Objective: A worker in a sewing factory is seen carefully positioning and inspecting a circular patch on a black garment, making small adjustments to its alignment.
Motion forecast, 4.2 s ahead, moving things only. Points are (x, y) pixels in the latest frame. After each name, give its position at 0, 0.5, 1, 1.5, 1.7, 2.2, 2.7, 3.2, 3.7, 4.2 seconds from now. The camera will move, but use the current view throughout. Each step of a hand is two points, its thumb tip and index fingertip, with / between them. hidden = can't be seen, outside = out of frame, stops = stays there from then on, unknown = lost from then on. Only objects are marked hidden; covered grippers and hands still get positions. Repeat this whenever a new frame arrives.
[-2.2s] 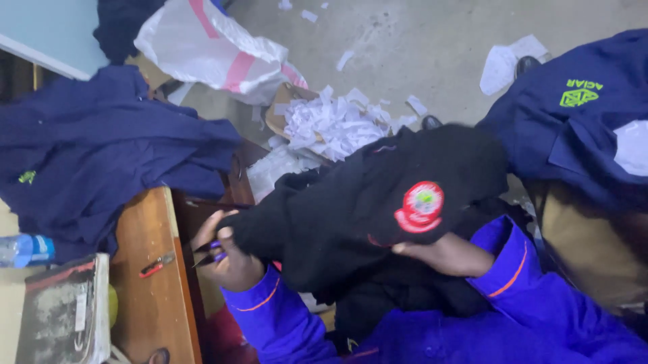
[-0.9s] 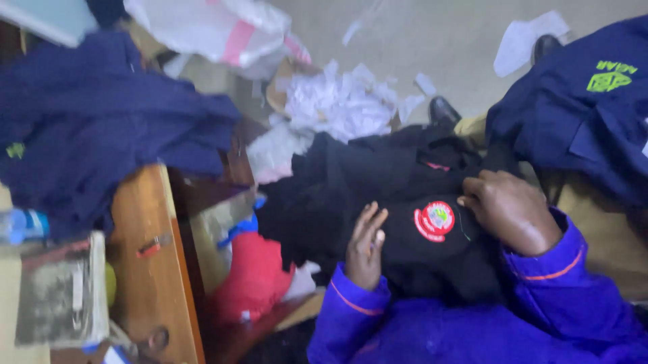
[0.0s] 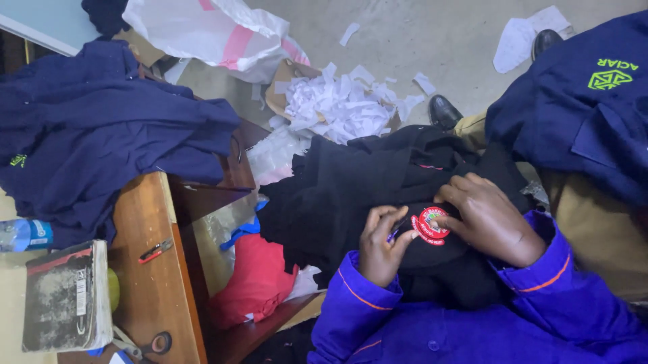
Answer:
black garment with round red patch: (425, 227) (423, 228) (426, 223) (422, 224) (424, 229) (409, 221) (393, 213) (405, 207) stops
purple thread snips: (393, 235) (383, 238) (361, 253) (365, 229) (371, 225) (348, 228) (293, 280) (404, 238) (409, 231) (412, 230)
left hand: (416, 230)/(405, 210) (399, 239)/(404, 241) (376, 251)/(383, 254) (381, 222)/(370, 198) (390, 222)/(383, 214) (361, 223)/(364, 214) (307, 259)/(304, 243) (417, 239)/(395, 201) (413, 237)/(404, 217) (416, 235)/(408, 221)
right hand: (435, 223)/(441, 205) (429, 218)/(440, 207) (437, 211)/(443, 204) (434, 254)/(432, 245) (443, 204)/(441, 187) (462, 308)/(456, 266) (418, 246)/(422, 227) (433, 198)/(417, 184) (438, 206)/(418, 192) (431, 203)/(425, 180)

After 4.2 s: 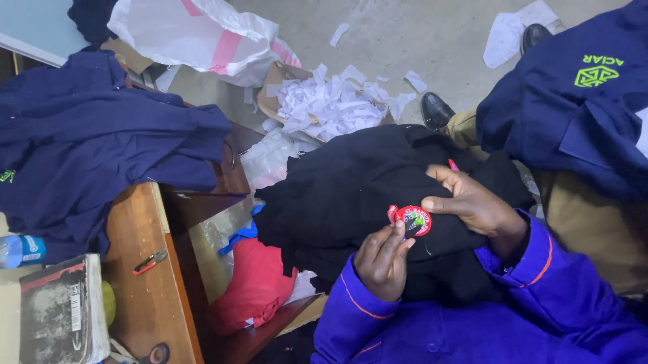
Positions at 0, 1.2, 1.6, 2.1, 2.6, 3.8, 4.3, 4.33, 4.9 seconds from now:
left hand: (409, 238)/(400, 225) (406, 241)/(405, 229) (406, 240)/(404, 226) (405, 236)/(403, 225) (401, 238)/(402, 224) (419, 244)/(407, 224) (420, 246)/(407, 227) (420, 246)/(408, 228) (414, 249)/(402, 231)
right hand: (424, 204)/(417, 182) (420, 205)/(418, 186) (419, 205)/(419, 191) (419, 207)/(417, 188) (421, 205)/(420, 192) (419, 198)/(426, 192) (417, 204)/(424, 194) (417, 204)/(425, 195) (419, 201)/(421, 191)

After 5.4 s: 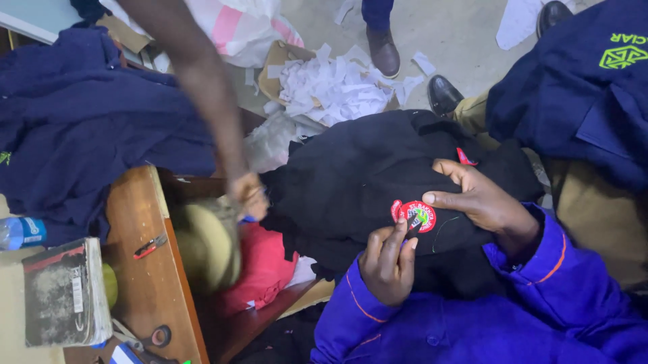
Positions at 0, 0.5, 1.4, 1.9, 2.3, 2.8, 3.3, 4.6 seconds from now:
right hand: (422, 196)/(425, 186) (422, 196)/(425, 187) (425, 198)/(424, 182) (426, 201)/(425, 183) (423, 204)/(434, 194) (423, 200)/(433, 190) (421, 202)/(437, 194) (428, 202)/(441, 194)

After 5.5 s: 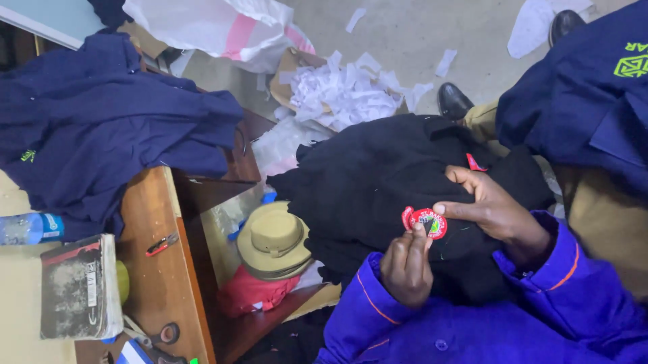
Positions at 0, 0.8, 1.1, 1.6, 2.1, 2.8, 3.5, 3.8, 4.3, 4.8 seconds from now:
purple thread snips: (424, 233) (420, 231) (420, 231) (416, 229) (414, 230) (404, 223) (398, 220) (399, 215) (403, 227) (401, 216)
left hand: (430, 241)/(420, 226) (424, 238)/(415, 225) (423, 240)/(413, 225) (422, 237)/(409, 221) (418, 234)/(414, 220) (414, 231)/(415, 213) (417, 224)/(415, 210) (416, 218)/(418, 211) (414, 232)/(412, 214) (407, 225)/(414, 209)
right hand: (434, 207)/(448, 199) (435, 208)/(458, 198) (437, 209)/(457, 198) (437, 209)/(449, 199) (436, 209)/(447, 201) (431, 211)/(441, 200) (431, 208)/(434, 198) (433, 205)/(435, 194) stops

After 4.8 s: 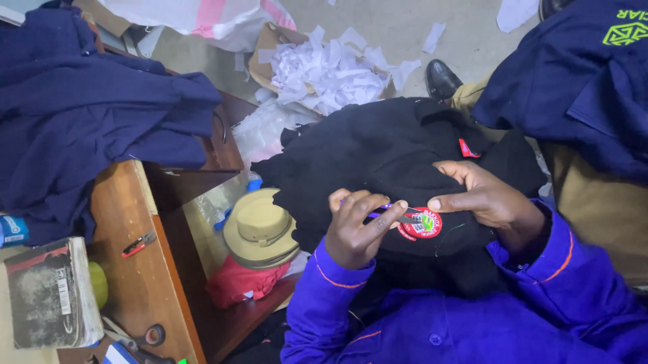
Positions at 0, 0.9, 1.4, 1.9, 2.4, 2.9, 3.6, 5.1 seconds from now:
purple thread snips: (392, 213) (391, 206) (391, 208) (401, 232) (393, 234) (390, 239) (396, 233) (396, 227)
left hand: (399, 222)/(406, 206) (394, 215)/(403, 206) (398, 212)/(405, 206) (416, 237)/(414, 222) (409, 239)/(404, 222) (409, 244)/(404, 226) (409, 237)/(405, 223) (407, 229)/(403, 216)
right hand: (425, 201)/(423, 186) (424, 204)/(417, 185) (424, 202)/(416, 183) (423, 202)/(413, 181) (422, 197)/(413, 182) (429, 187)/(414, 169) (426, 196)/(411, 174) (429, 202)/(417, 182)

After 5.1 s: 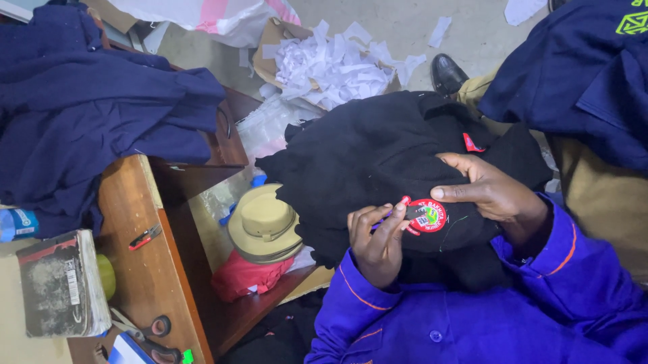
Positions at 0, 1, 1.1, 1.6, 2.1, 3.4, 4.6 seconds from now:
right hand: (430, 193)/(418, 173) (423, 205)/(438, 205) (423, 204)/(439, 206) (428, 203)/(445, 207) (427, 203)/(443, 208) (437, 208)/(428, 203) (437, 209)/(429, 205)

